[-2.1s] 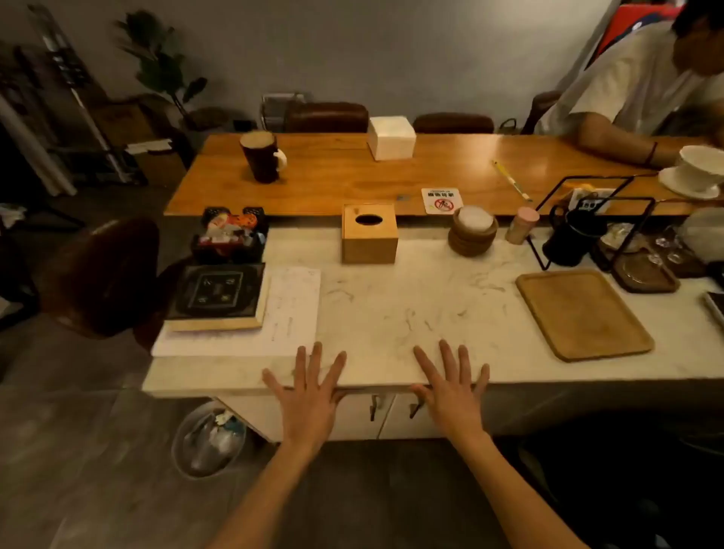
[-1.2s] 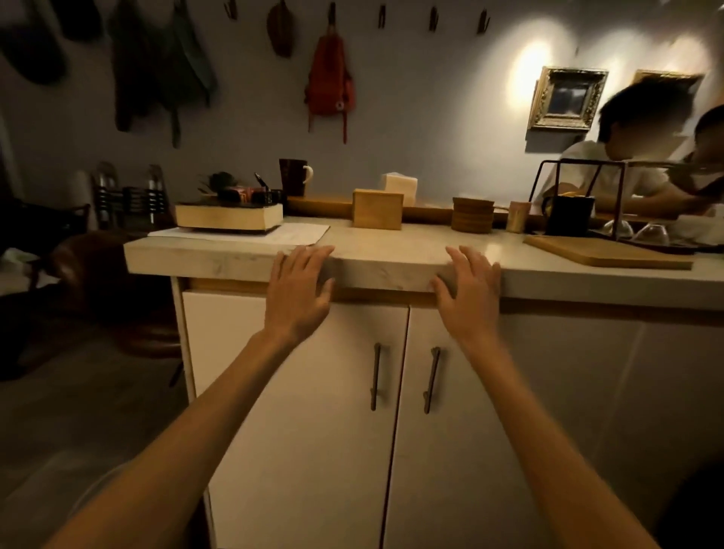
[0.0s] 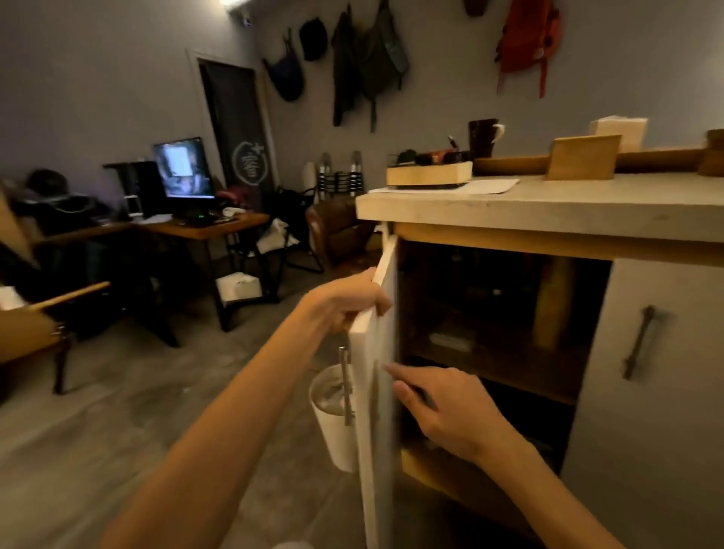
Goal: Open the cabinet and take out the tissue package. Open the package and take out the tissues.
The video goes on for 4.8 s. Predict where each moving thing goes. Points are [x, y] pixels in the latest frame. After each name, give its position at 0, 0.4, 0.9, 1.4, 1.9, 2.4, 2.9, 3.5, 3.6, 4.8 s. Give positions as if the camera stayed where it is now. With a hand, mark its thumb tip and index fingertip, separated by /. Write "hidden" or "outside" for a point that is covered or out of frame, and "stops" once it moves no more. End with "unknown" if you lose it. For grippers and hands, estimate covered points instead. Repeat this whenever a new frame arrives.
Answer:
white cabinet door with metal handle: [377, 408] [336, 377] [316, 373] [297, 369] [301, 360] [369, 405] [439, 401] [477, 333] [480, 328] [486, 330]
clear plastic bag: [452, 337] [452, 337] [452, 337] [446, 334] [440, 384] [488, 368] [624, 307] [669, 191] [666, 167] [647, 177]
stack of white tissues: [451, 338] [451, 338] [451, 338] [443, 337] [441, 389] [477, 365] [614, 310] [673, 200] [670, 169] [642, 182]
left hand: [387, 313]/[387, 281] [366, 277]/[353, 271] unknown
right hand: [395, 382]/[380, 351] [459, 361]/[459, 363] [495, 356]/[489, 355] [435, 373]/[448, 351] [455, 401]/[447, 365] [477, 374]/[470, 336] [629, 331]/[605, 247] [691, 238]/[664, 158] [667, 212]/[644, 139] [667, 190]/[641, 161]

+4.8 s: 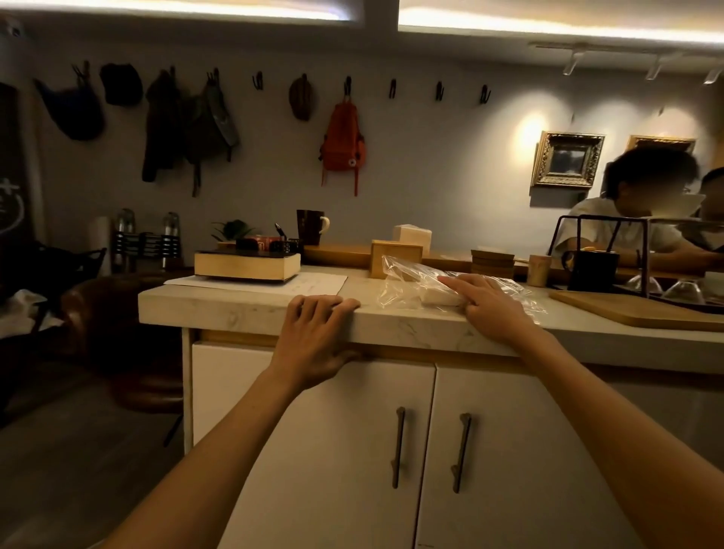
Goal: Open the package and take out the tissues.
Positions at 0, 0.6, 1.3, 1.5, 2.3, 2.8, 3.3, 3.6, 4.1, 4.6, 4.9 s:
clear plastic bag: [447, 289] [451, 262] [470, 229] [475, 190] [457, 53] [425, 156] [457, 129] [454, 109] [406, 125] [412, 117] [394, 155]
stack of white tissues: [445, 293] [456, 265] [475, 232] [481, 195] [459, 53] [425, 160] [441, 130] [450, 111] [401, 126] [406, 119] [396, 160]
left hand: [365, 358]/[354, 304] [337, 341]/[350, 304] [440, 222]/[440, 229] [424, 192]/[431, 190] [394, 62]/[396, 88] [386, 157]/[390, 163] [423, 106]/[412, 113] [430, 128]/[433, 140] [405, 141]/[410, 145] [385, 149]/[389, 153] [352, 162]/[357, 146]
right hand: [462, 302]/[441, 274] [462, 304]/[445, 277] [472, 242]/[456, 249] [481, 201]/[472, 212] [512, 75]/[495, 86] [488, 147]/[492, 181] [438, 142]/[425, 142] [460, 116]/[445, 116] [407, 134]/[406, 140] [418, 111]/[421, 109] [427, 155]/[428, 191]

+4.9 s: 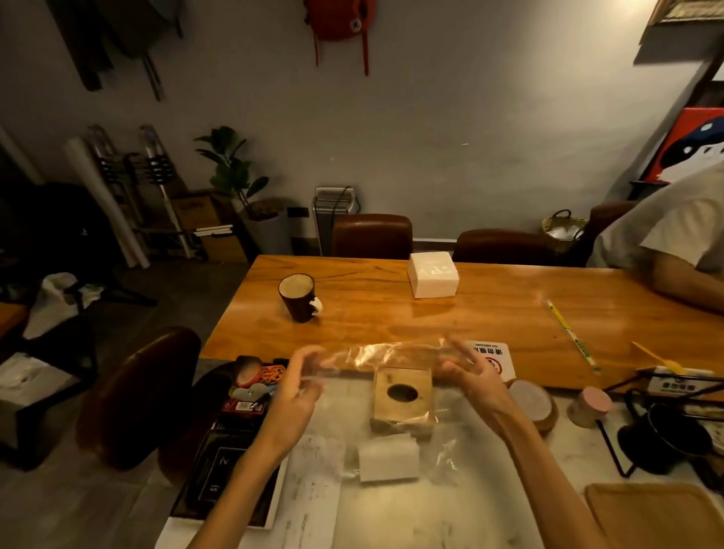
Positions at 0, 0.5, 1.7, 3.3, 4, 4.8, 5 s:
clear plastic bag: [387, 413] [381, 405] [385, 415] [424, 420] outside outside [488, 534]
stack of white tissues: [388, 458] [387, 443] [399, 451] [419, 453] hidden hidden [401, 496]
left hand: [328, 383]/[333, 353] [375, 358]/[377, 350] [405, 356]/[410, 325] [435, 343]/[418, 339] [436, 498]/[430, 482] [445, 482]/[433, 471] [436, 488]/[425, 474]
right hand: [443, 368]/[449, 337] [435, 385]/[428, 365] [432, 393]/[420, 384] [457, 438]/[440, 422] [433, 513]/[427, 506] [413, 503]/[416, 483] [409, 510]/[413, 486]

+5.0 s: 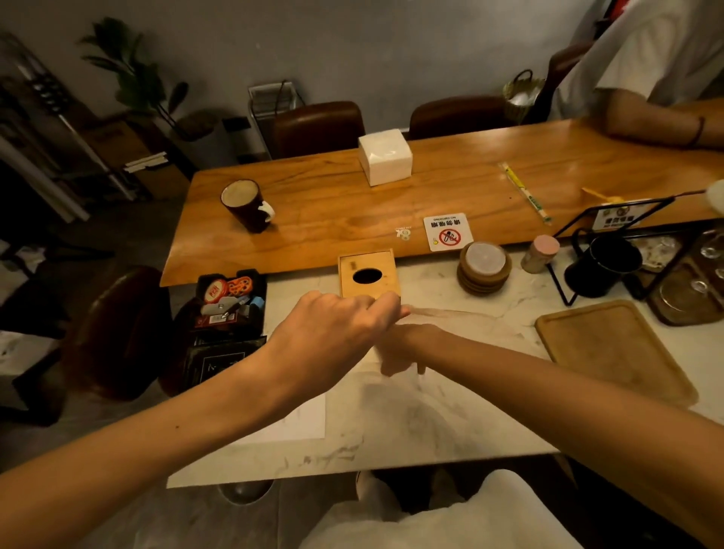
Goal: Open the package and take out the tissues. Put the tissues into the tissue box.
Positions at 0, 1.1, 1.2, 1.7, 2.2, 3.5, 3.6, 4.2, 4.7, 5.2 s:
clear plastic bag: [436, 357] [249, 252] [244, 265] [242, 326] [244, 333] [250, 338] stops
stack of white tissues: [373, 358] [459, 301] [457, 312] [425, 361] [426, 358] [402, 362] [402, 362] [402, 362] [453, 370] [494, 369]
wooden tissue box with hinged lid: [369, 280] [369, 280] [369, 280] [369, 280] [369, 280] [377, 389] [376, 389] [376, 388] [377, 381] [377, 381]
left hand: [388, 332]/[376, 322] [133, 282]/[149, 250] [167, 323]/[190, 306] [246, 437]/[271, 410] [281, 382]/[281, 367] [344, 383]/[351, 370] [345, 389]/[345, 371] [342, 394]/[341, 370] [441, 390]/[438, 385] [464, 388]/[435, 381]
right hand: [381, 367]/[385, 349] [502, 265]/[472, 271] [484, 285]/[464, 293] [428, 361]/[447, 348] [436, 357]/[466, 332] [408, 374]/[397, 365] [401, 382]/[399, 362] [388, 348]/[386, 336] [433, 344]/[424, 323] [468, 363]/[459, 342]

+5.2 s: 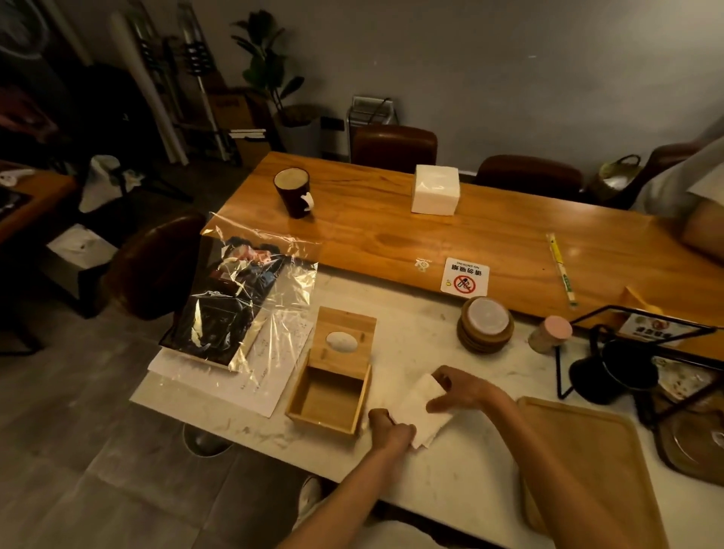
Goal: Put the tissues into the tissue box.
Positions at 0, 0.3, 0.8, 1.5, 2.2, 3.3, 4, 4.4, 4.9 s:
stack of white tissues: [421, 411] [463, 419] [476, 429] [471, 442] [461, 438] [415, 398] [296, 390] [311, 398] [309, 397]
left hand: [413, 430]/[391, 411] [441, 427]/[432, 391] [442, 439]/[448, 393] [443, 453]/[444, 402] [444, 445]/[436, 389] [320, 350]/[324, 340] [316, 353]/[315, 344] [318, 351]/[315, 344] [319, 352]/[321, 347]
right hand: [427, 408]/[430, 385] [461, 442]/[471, 417] [469, 446]/[485, 411] [462, 448]/[498, 406] [455, 445]/[491, 392] [428, 412]/[428, 397] [324, 394]/[319, 371] [319, 401]/[324, 388] [315, 398]/[324, 373]

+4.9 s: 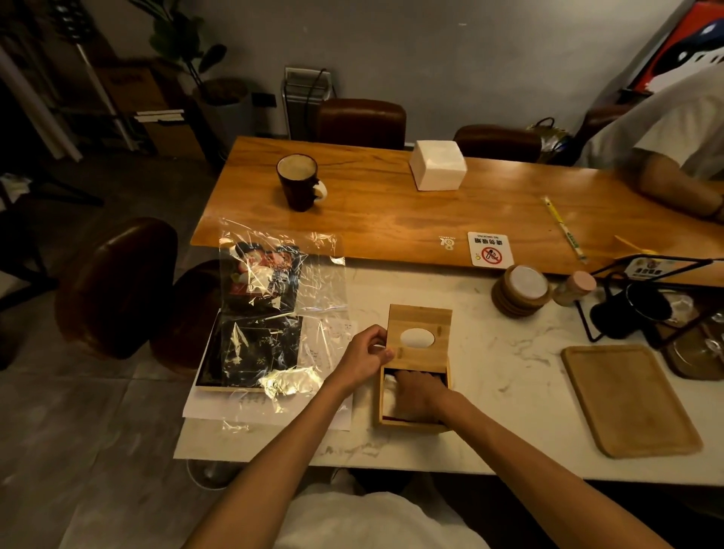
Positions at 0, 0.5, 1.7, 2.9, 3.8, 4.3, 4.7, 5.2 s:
stack of white tissues: [400, 398] [401, 402] [423, 395] [423, 395] [423, 395] [423, 395] [433, 368] [427, 294]
wooden tissue box with hinged lid: [415, 383] [416, 383] [414, 387] [445, 380] [441, 383] [441, 382] [445, 355] [436, 282]
left hand: [394, 351]/[391, 345] [396, 352]/[393, 344] [411, 420]/[401, 419] [415, 349]/[413, 341] [418, 363]/[400, 337] [408, 361]/[395, 345] [428, 320]/[431, 322] [422, 247]/[425, 249]
right hand: [396, 398]/[389, 370] [409, 391]/[391, 374] [419, 425]/[422, 419] [502, 354]/[475, 351] [467, 378]/[477, 346] [476, 370]/[478, 353] [478, 330]/[463, 342] [464, 259]/[451, 270]

